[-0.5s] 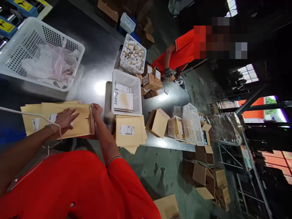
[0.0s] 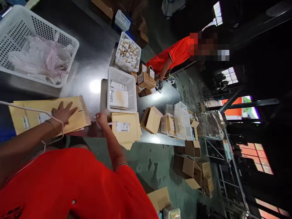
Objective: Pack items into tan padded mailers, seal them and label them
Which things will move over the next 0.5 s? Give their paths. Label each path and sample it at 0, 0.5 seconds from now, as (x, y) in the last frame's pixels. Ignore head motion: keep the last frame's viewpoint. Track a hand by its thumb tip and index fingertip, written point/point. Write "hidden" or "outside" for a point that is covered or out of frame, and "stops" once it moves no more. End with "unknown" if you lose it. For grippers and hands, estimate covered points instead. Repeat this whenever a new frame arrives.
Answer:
pink adhesive backing strip: (108, 123) (94, 120)
right hand: (96, 118)/(96, 117) (78, 123)/(78, 119)

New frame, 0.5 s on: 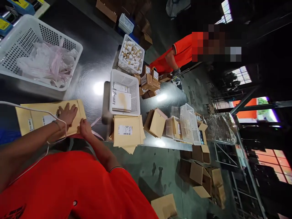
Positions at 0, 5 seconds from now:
tan padded mailer with label: (59, 120) (102, 127)
left hand: (72, 124)/(81, 109) (59, 125)/(68, 114)
right hand: (80, 126)/(80, 121) (87, 107)/(89, 105)

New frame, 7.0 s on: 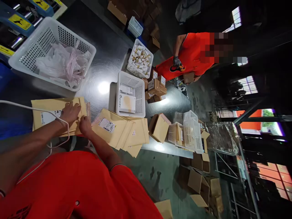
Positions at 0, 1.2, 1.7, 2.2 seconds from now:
tan padded mailer with label: (62, 116) (108, 127) stops
left hand: (77, 115)/(80, 109) (83, 119)/(85, 116) (76, 119)/(76, 121) (76, 120)/(77, 122)

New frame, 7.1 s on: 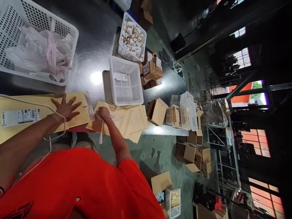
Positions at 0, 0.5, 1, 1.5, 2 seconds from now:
pink adhesive backing strip: (101, 131) (85, 127) (78, 135) (90, 118) (52, 50)
right hand: (99, 112)/(98, 113) (92, 113)/(92, 114) (81, 115)/(83, 115) (84, 102)/(85, 105) outside/(38, 6)

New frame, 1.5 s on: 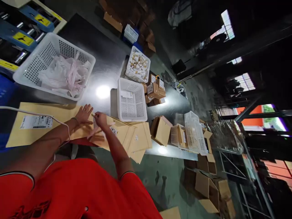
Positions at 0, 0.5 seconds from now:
pink adhesive backing strip: (95, 131) (73, 73)
left hand: (93, 123)/(92, 109) (48, 121)/(51, 110)
right hand: (91, 115)/(92, 119) (72, 38)/(71, 45)

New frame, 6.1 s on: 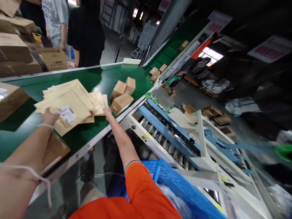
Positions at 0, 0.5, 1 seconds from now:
tan padded mailer with label: (66, 111) (41, 127) hidden

